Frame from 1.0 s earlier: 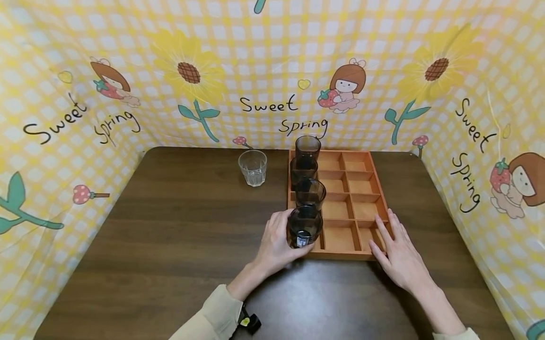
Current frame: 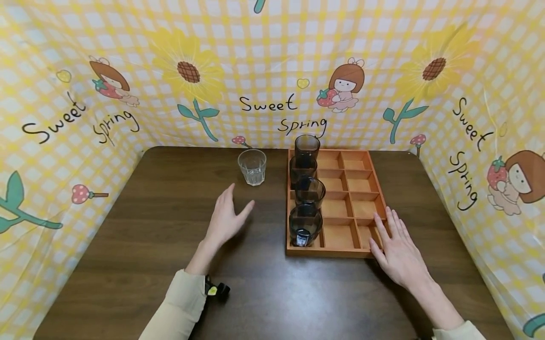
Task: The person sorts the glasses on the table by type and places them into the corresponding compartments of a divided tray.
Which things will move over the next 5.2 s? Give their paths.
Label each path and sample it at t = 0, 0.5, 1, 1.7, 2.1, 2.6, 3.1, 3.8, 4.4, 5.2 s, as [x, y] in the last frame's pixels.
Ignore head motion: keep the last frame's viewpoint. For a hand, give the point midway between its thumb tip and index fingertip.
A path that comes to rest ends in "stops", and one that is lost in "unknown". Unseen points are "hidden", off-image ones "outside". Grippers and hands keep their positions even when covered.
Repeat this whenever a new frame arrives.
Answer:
clear faceted glass: [252, 167] [252, 167] [252, 166] [252, 166] [254, 167] [265, 164] [297, 149] [329, 144] [331, 152] [331, 154]
left hand: [235, 191] [234, 170] [242, 161] [244, 162] [245, 160] [256, 151] [285, 139] [322, 137] [325, 149] [322, 151]

